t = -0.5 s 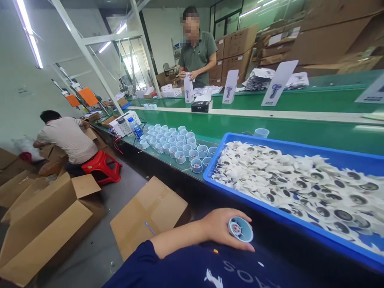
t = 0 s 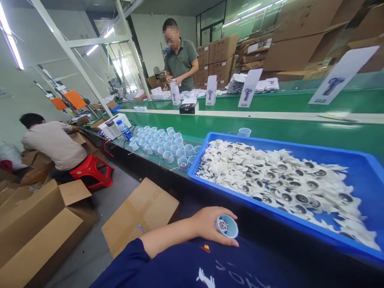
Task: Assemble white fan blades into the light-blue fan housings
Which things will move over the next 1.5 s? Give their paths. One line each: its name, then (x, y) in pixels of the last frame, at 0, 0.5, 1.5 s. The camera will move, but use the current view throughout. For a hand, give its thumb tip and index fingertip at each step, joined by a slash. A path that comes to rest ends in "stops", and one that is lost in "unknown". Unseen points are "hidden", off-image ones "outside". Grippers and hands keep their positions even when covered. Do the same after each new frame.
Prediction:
light-blue fan housing: (227, 226) (215, 202) (204, 148)
left hand: (242, 256)/(237, 221) (228, 218)/(225, 195) (212, 155)/(200, 139)

